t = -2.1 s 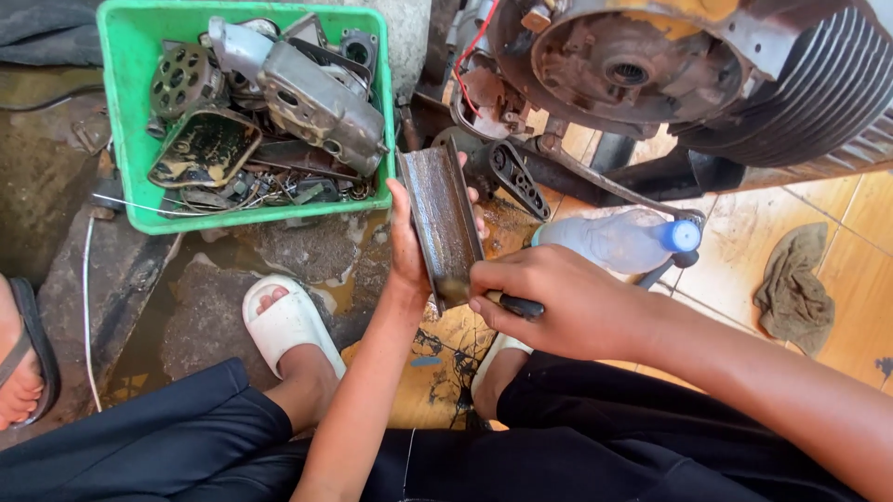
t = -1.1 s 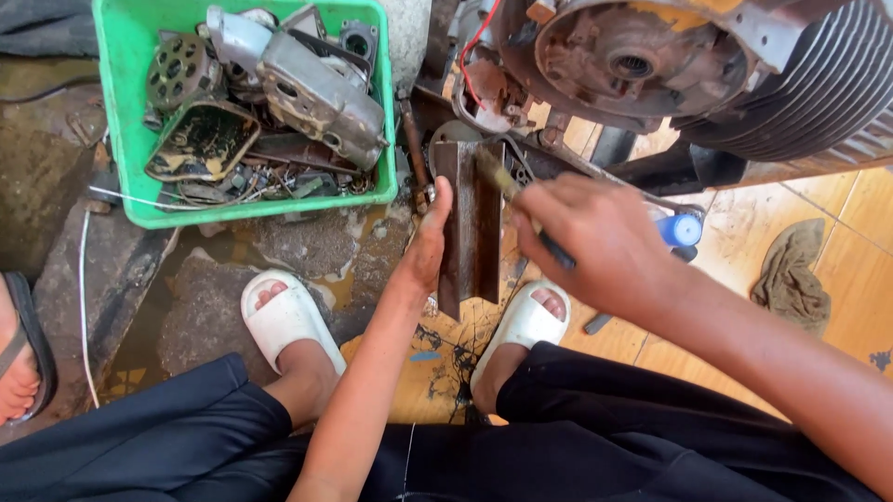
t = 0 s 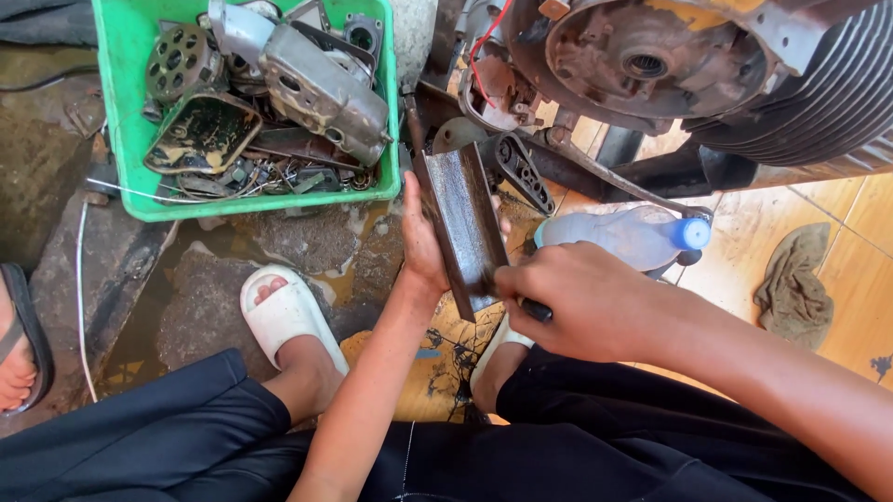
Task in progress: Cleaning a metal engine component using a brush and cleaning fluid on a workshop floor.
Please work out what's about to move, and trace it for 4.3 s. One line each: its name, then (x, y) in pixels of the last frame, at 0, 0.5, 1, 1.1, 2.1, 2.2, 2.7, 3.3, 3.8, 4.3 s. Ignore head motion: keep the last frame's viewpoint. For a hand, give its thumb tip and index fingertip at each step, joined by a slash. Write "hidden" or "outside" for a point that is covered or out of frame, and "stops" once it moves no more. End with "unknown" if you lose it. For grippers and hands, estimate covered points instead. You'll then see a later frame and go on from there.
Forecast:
rusty metal channel piece: (463, 227) (457, 226) (432, 210) (429, 212) (458, 244) (453, 248) (462, 253) (458, 250) (460, 245) (453, 234)
black-handled brush: (516, 300) (510, 255) (522, 259) (535, 247) (512, 305) (532, 237) (549, 251) (577, 226) (525, 312) (556, 280)
left hand: (407, 176)/(487, 181) (404, 174)/(481, 176) (368, 171)/(446, 167) (364, 169)/(441, 164) (434, 161)/(495, 211) (433, 172)/(500, 216) (448, 161)/(505, 212) (450, 166)/(493, 213) (436, 163)/(495, 206) (415, 154)/(485, 192)
right hand: (513, 305)/(519, 312) (499, 260)/(507, 268) (516, 262)/(504, 267) (520, 249)/(509, 251) (495, 315)/(495, 322) (521, 248)/(496, 234) (527, 255)/(516, 251) (563, 225)/(544, 215) (514, 319)/(495, 322) (541, 283)/(519, 292)

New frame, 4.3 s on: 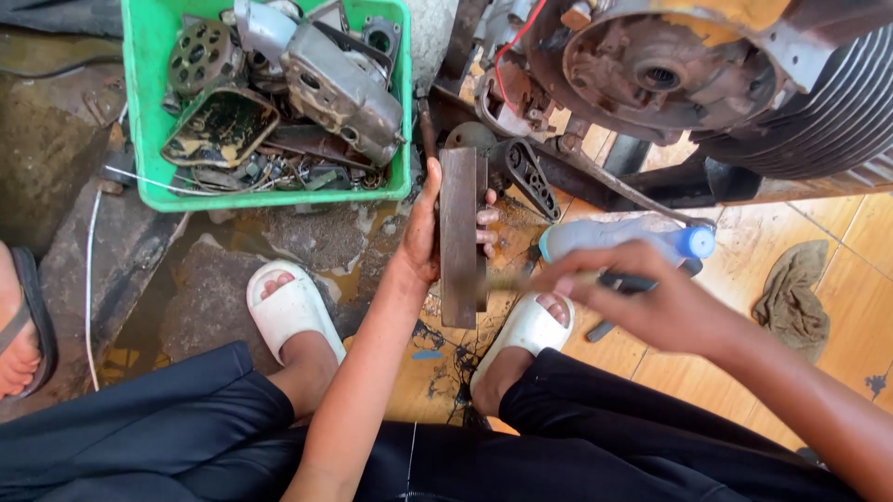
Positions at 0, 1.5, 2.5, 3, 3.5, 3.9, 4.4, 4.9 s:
rusty metal channel piece: (462, 237) (465, 248) (476, 254) (475, 254) (465, 253) (472, 263) stops
black-handled brush: (565, 282) (570, 262) (562, 270) (576, 243) (551, 309) (539, 267) (539, 275) (553, 219)
left hand: (428, 159)/(494, 198) (444, 162)/(498, 201) (463, 176)/(509, 215) (460, 176)/(509, 218) (456, 195)/(482, 208) (448, 178)/(445, 197) (442, 175)/(447, 195) (455, 177)/(451, 199)
right hand: (550, 284)/(529, 293) (561, 270)/(546, 271) (549, 290)/(524, 271) (550, 250)/(535, 234) (534, 304)/(527, 314) (530, 279)/(510, 275) (531, 283)/(511, 279) (550, 218)/(538, 207)

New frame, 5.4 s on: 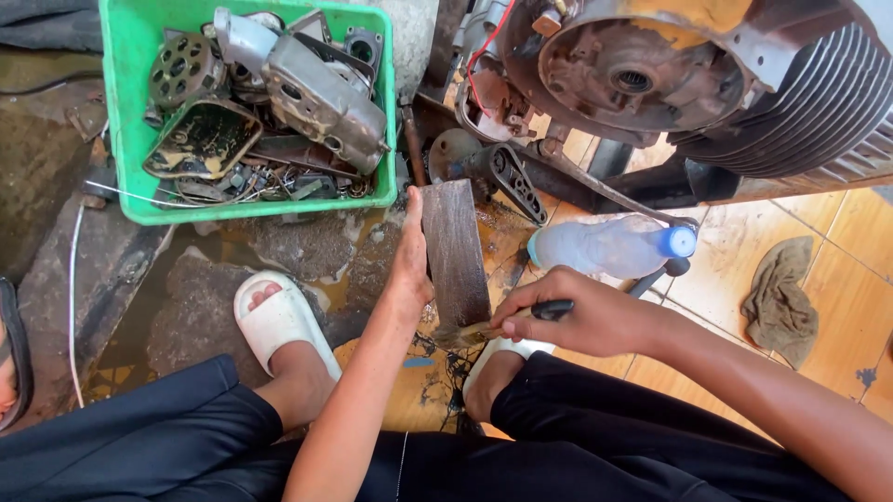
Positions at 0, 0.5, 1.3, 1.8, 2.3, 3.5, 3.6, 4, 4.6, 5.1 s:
rusty metal channel piece: (455, 259) (451, 252) (451, 259) (467, 270) (468, 270) (469, 266) (472, 263) (476, 269) (472, 261) (465, 259)
black-handled brush: (505, 323) (549, 272) (542, 292) (560, 279) (584, 236) (533, 311) (564, 229) (549, 258) (553, 267) (530, 302)
left hand: (417, 171)/(425, 199) (384, 171)/(410, 208) (415, 178)/(458, 204) (450, 168)/(431, 205) (464, 166)/(436, 209) (461, 169)/(430, 208) (454, 173)/(437, 209) (460, 169)/(457, 194) (434, 176)/(443, 196) (437, 181)/(456, 190)
right hand: (498, 330)/(491, 335) (527, 278)/(515, 279) (529, 298)/(518, 306) (548, 295)/(528, 285) (579, 245)/(557, 228) (522, 316)/(500, 320) (563, 241)/(543, 223) (528, 268)/(511, 249) (537, 281)/(515, 259) (513, 308)/(499, 313)

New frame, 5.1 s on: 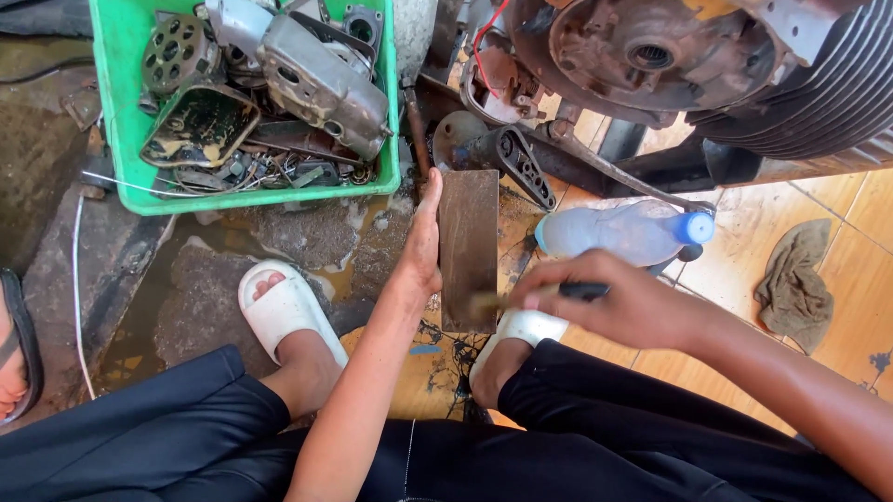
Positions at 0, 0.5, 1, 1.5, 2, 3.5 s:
black-handled brush: (537, 296) (535, 317) (583, 246) (586, 239) (548, 312) (559, 300)
left hand: (438, 169)/(459, 178) (421, 176)/(431, 183) (434, 167)/(426, 175) (426, 174)/(433, 179) (435, 161)/(429, 172) (429, 172)/(446, 180)
right hand: (520, 301)/(505, 306) (518, 320)/(511, 329) (562, 251)/(538, 242) (557, 253)/(544, 224) (541, 321)/(530, 331) (544, 315)/(523, 294)

